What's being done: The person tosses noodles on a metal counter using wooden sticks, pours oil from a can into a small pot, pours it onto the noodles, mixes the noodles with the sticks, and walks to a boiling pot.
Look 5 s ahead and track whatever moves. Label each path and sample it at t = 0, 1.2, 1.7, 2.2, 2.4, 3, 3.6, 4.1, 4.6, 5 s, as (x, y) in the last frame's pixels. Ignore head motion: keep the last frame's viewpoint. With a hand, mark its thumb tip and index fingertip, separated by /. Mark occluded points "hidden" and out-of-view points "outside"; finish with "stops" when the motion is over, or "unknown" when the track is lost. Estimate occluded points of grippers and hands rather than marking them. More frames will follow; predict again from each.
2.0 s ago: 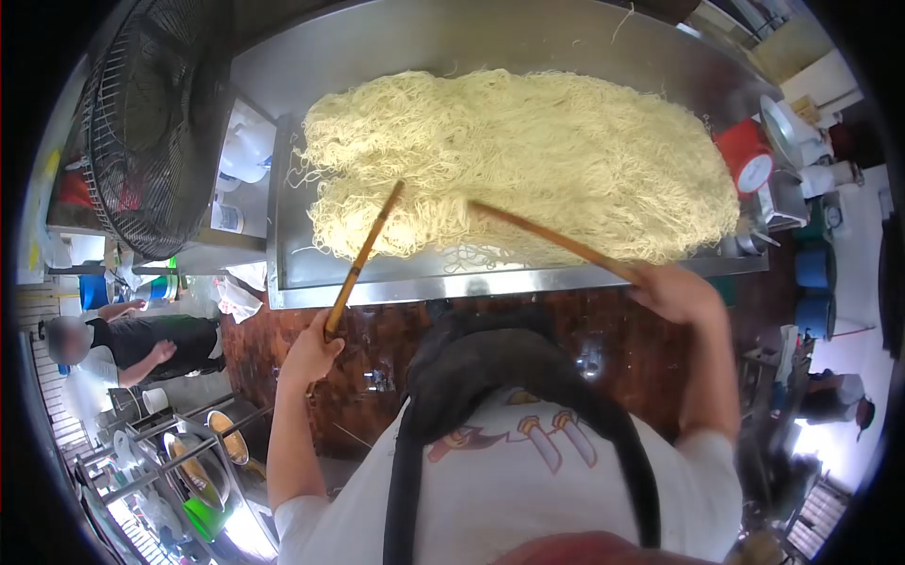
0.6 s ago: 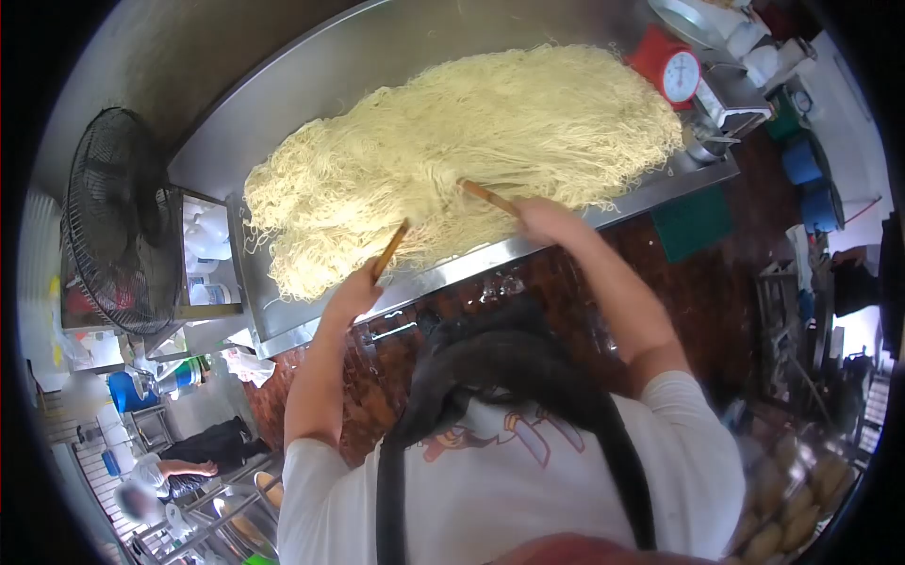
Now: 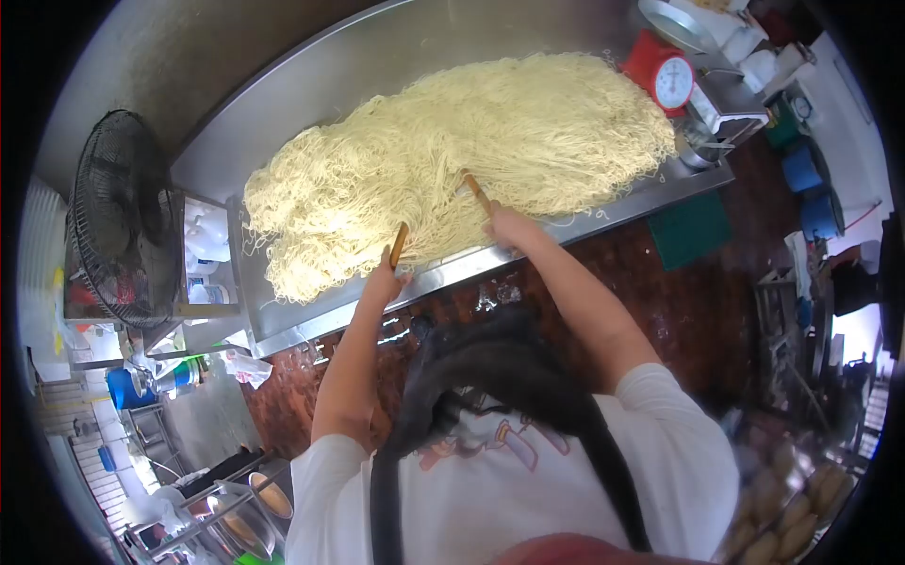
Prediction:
wooden stick: (397, 247) (382, 278) stops
wooden stick: (479, 195) (506, 233) stops
left hand: (407, 274)/(384, 246) (338, 477)/(328, 473) (286, 462)/(281, 457) (258, 473)/(259, 468) (225, 467)/(226, 463) (202, 440)/(208, 440) (192, 425)/(195, 423) (166, 382)/(167, 382) (177, 389)/(180, 388) (172, 397)/(174, 397)
right hand: (491, 226)/(497, 210) (252, 499)/(259, 495) (240, 430)/(244, 420) (180, 455)/(181, 450) (184, 452)/(186, 448) (163, 407)/(166, 401) (141, 393)/(143, 384) (141, 407)/(143, 400) (141, 410)/(143, 403) (149, 411)/(151, 403)

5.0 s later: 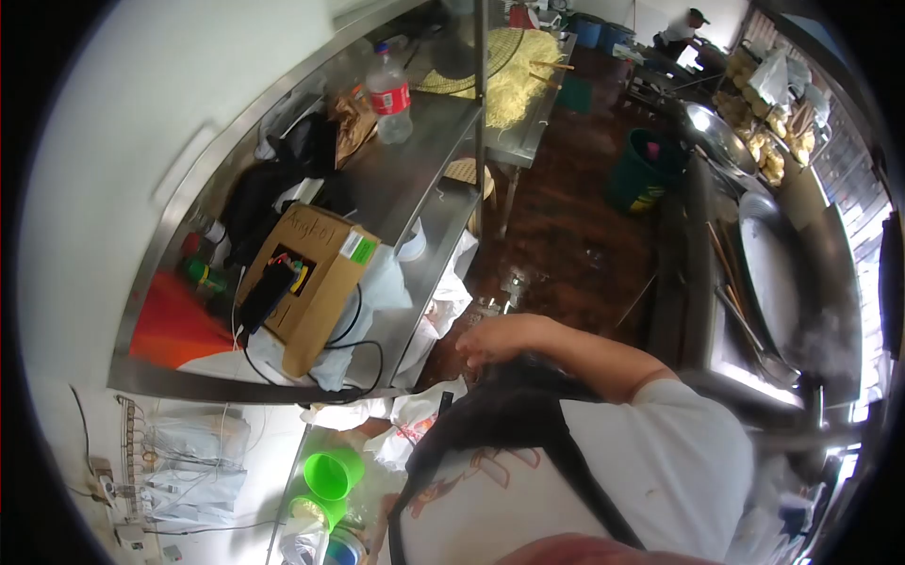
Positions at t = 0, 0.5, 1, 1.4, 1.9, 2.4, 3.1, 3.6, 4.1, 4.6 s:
left hand: (404, 488)/(405, 487) (475, 355)/(473, 353) (492, 309)/(489, 312) (518, 244)/(516, 245) (554, 190)/(555, 192) (600, 170)/(599, 170) (622, 168)/(618, 168) (657, 145)/(654, 147) (662, 157)/(661, 161) (722, 226)/(729, 229)
right hand: (472, 364)/(459, 349) (595, 242)/(585, 235) (652, 230)/(645, 224) (645, 180)/(642, 180) (665, 172)/(665, 175) (713, 169)/(712, 170) (732, 174)/(733, 178) (727, 145)/(729, 152) (730, 165)/(732, 176) (736, 243)/(738, 260)

